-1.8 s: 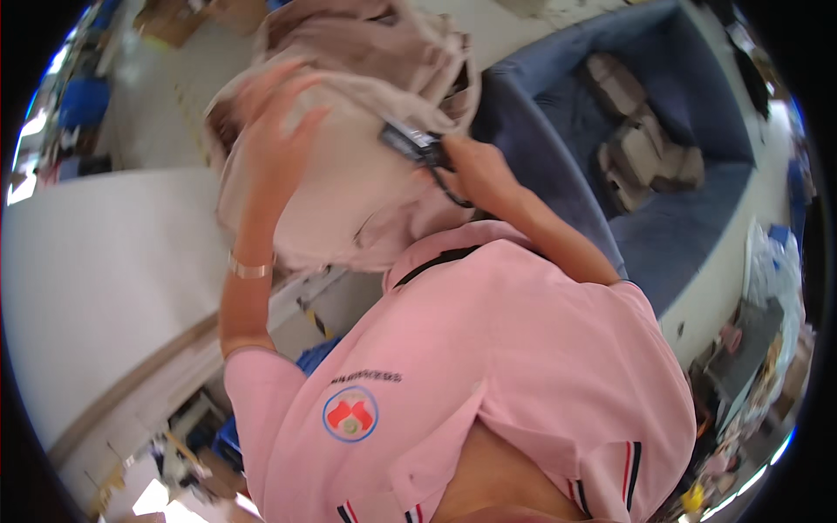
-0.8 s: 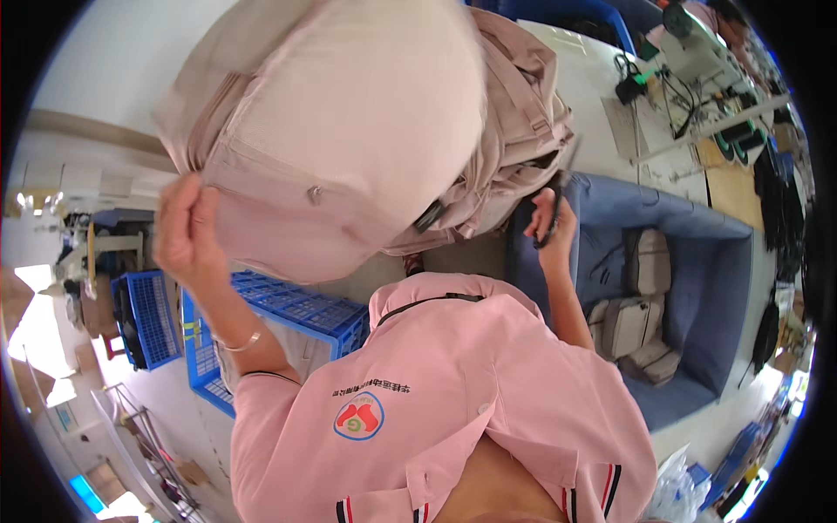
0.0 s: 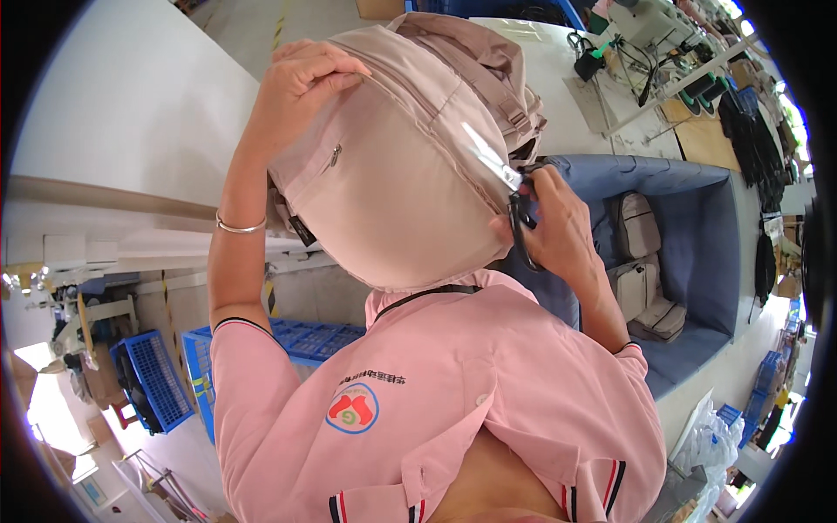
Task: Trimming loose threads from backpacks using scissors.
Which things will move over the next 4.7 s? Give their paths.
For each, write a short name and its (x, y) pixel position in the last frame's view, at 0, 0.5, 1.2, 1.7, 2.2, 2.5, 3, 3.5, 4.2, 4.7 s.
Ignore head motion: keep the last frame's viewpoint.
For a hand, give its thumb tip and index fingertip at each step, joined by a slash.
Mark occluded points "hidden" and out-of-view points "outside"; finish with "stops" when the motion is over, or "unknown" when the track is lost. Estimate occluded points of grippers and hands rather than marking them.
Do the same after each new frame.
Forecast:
black-handled scissors: (514, 183) (479, 178) (490, 172) (509, 199) (430, 251) (422, 249) (460, 221) (533, 223) (488, 192) (464, 188)
beige-pink backpack: (392, 177) (391, 168) (388, 182) (405, 213) (301, 374) (267, 445) (301, 428) (301, 428) (301, 428) hidden
beige-pink backpack: hidden hidden hidden (337, 147) (337, 147) (337, 147) (337, 147) (329, 132) (372, 167) (368, 171)
left hand: (349, 77)/(360, 73) (355, 73)/(363, 72) (386, 91)/(391, 83) (337, 243)/(334, 242) (275, 427)/(268, 407) (281, 511)/(276, 502) (349, 257)/(321, 237) (320, 116)/(307, 143) (414, 285)/(422, 282) (337, 231)/(323, 234)
right hand: (492, 219)/(529, 189) (462, 214)/(503, 189) (470, 198)/(503, 198) (489, 211)/(498, 220) (423, 280)/(434, 282) (415, 276)/(427, 273) (446, 248)/(459, 244) (510, 237)/(516, 245) (461, 209)/(467, 219) (439, 211)/(470, 205)

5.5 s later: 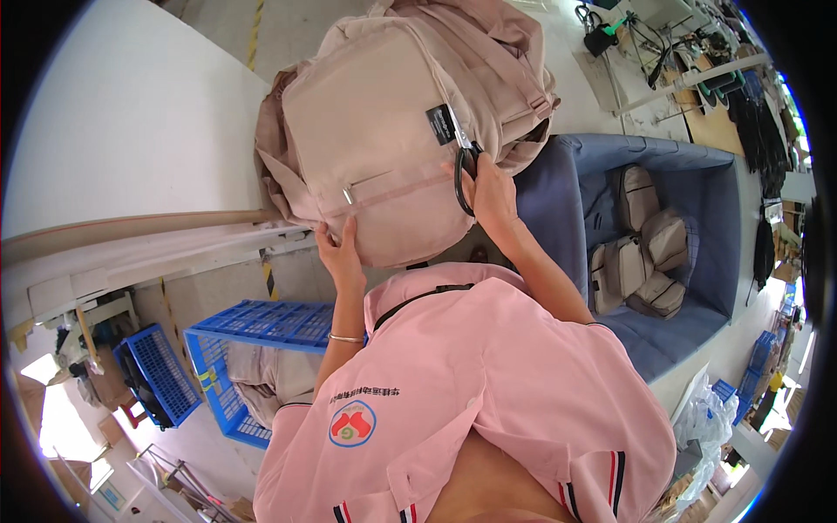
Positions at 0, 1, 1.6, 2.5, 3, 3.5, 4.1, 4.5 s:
black-handled scissors: (464, 153) (562, 143) (488, 171) (464, 178) (459, 176) (456, 165) (464, 141) (464, 136)
beige-pink backpack: (377, 150) (280, 166) (384, 178) (371, 182) (376, 183) (376, 179) (382, 172) (378, 173)
left hand: (350, 219)/(329, 220) (144, 277)/(139, 268) (329, 97)/(333, 93) (327, 103)/(332, 100) (331, 105)/(336, 102) (341, 101)/(345, 98) (281, 139)/(263, 130) (341, 237)/(345, 235)
right hand: (451, 168)/(479, 174) (545, 147)/(538, 147) (479, 212)/(505, 169) (454, 216)/(486, 186) (445, 212)/(483, 185) (439, 197)/(480, 174) (448, 157)/(477, 163) (448, 151)/(474, 156)

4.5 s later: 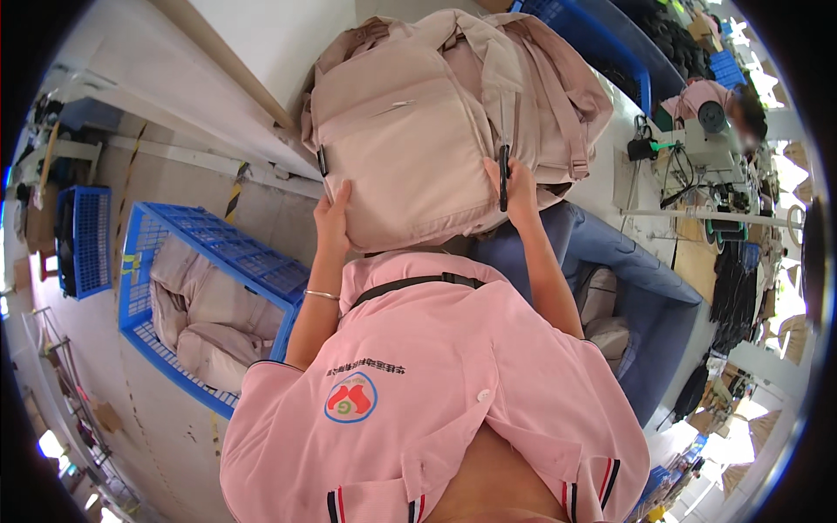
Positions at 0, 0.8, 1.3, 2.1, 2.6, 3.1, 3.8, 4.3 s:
black-handled scissors: (504, 157) (475, 202) (487, 211) (558, 231) (495, 202) (481, 191) (522, 201) (503, 222)
beige-pink backpack: (403, 150) (173, 335) (221, 352) stops
beige-pink backpack: hidden (467, 118) (467, 118) (460, 130) (355, 162) (360, 181) (425, 179) (420, 179)
left hand: (346, 182)/(347, 186) (152, 390)/(153, 382) (279, 206)/(276, 198) (515, 152)/(497, 118) (313, 240)/(316, 215) (318, 232)/(310, 206) (367, 232)/(364, 223) (358, 230)/(363, 221)
right hand: (485, 161)/(501, 178) (455, 212)/(463, 221) (476, 222)/(486, 233) (544, 222)/(535, 232) (478, 199)/(467, 202) (458, 196)/(454, 200) (500, 211)/(511, 223) (482, 232)/(506, 241)

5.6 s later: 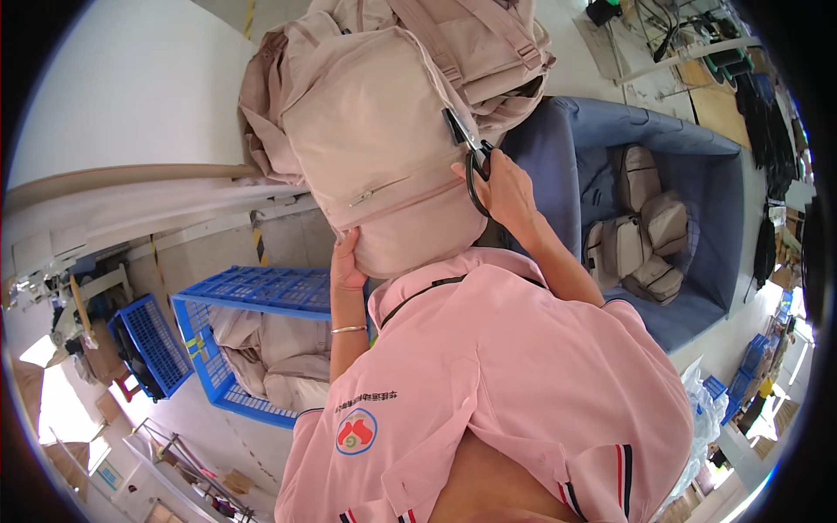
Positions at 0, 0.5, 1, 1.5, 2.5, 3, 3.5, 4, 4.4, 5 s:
black-handled scissors: (475, 149) (473, 144) (472, 143) (470, 144) (430, 184) (385, 262) (408, 264) (354, 266) (484, 99) (462, 117)
beige-pink backpack: (383, 157) (381, 155) (380, 154) (379, 155) (377, 141) (360, 145) (329, 124) (333, 134) (352, 135) (363, 128)
left hand: (354, 228)/(357, 214) (355, 227)/(358, 215) (353, 227)/(358, 214) (353, 227)/(357, 213) (303, 207)/(276, 188) (323, 108)/(343, 95) (295, 141)/(310, 138) (319, 158)/(336, 157) (367, 75)/(365, 70) (384, 59)/(373, 60)
right hand: (457, 168)/(491, 173) (454, 165)/(493, 163) (453, 164)/(492, 162) (451, 166)/(488, 170) (445, 191)/(453, 173) (420, 236)/(414, 224) (417, 224)/(428, 215) (381, 218)/(393, 218) (440, 113)/(460, 111) (448, 152)/(491, 127)

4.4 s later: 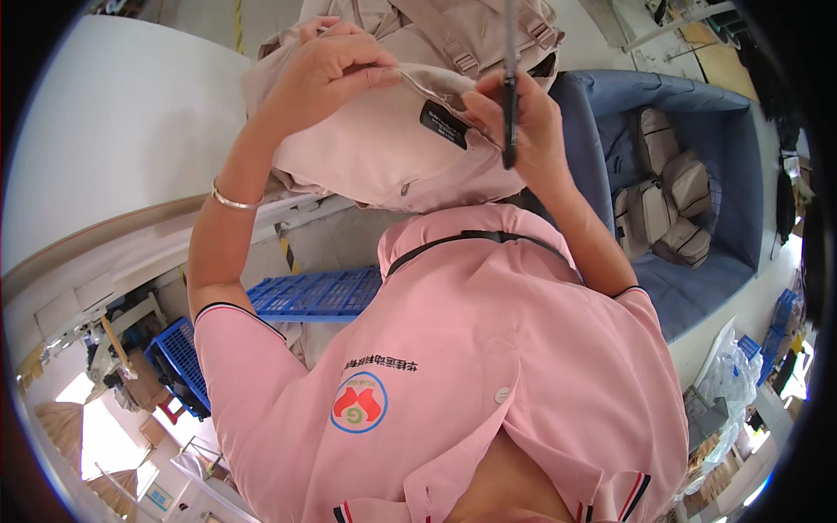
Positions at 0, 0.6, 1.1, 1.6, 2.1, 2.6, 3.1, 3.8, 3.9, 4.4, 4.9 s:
black-handled scissors: (510, 89) (486, 107) (476, 103) (478, 99) (478, 107) (474, 99) (470, 82) (488, 88) (483, 88) stops
beige-pink backpack: (379, 141) (388, 131) (382, 132) (381, 129) (381, 129) (381, 124) (384, 123) (388, 124) (386, 125) (384, 125) (378, 132)
left hand: (385, 77)/(382, 71) (400, 58)/(387, 60) (397, 59)/(388, 63) (396, 63)/(386, 68) (401, 63)/(388, 70) (390, 36)/(399, 57) (397, 47)/(405, 44) (369, 44)/(375, 46) (366, 44)/(373, 44) (366, 47)/(372, 43) (365, 211)/(373, 210)
right hand: (468, 108)/(486, 103) (478, 145)/(517, 114) (471, 142)/(504, 114) (468, 137)/(507, 103) (474, 141)/(504, 118) (473, 129)/(500, 108) (464, 110)/(491, 98) (479, 119)/(513, 96) (475, 122)/(512, 94) (472, 114)/(502, 104) (465, 109)/(480, 107)

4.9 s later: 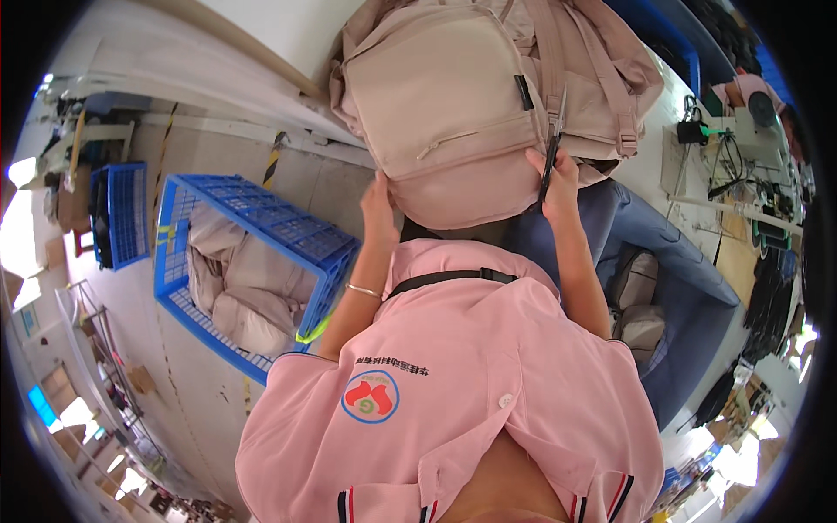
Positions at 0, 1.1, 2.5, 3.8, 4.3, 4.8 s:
black-handled scissors: (555, 141) (567, 172) (530, 148) stops
left hand: (383, 172)/(389, 176) (449, 23)/(458, 20) (453, 24)/(466, 27) (462, 29)/(477, 32) (464, 30)/(480, 32) (470, 30)/(485, 32)
right hand: (526, 151)/(537, 158) (541, 169)/(546, 168) (509, 172)/(551, 168) (504, 165)/(552, 169) (501, 171)/(541, 177) (508, 163)/(545, 174)

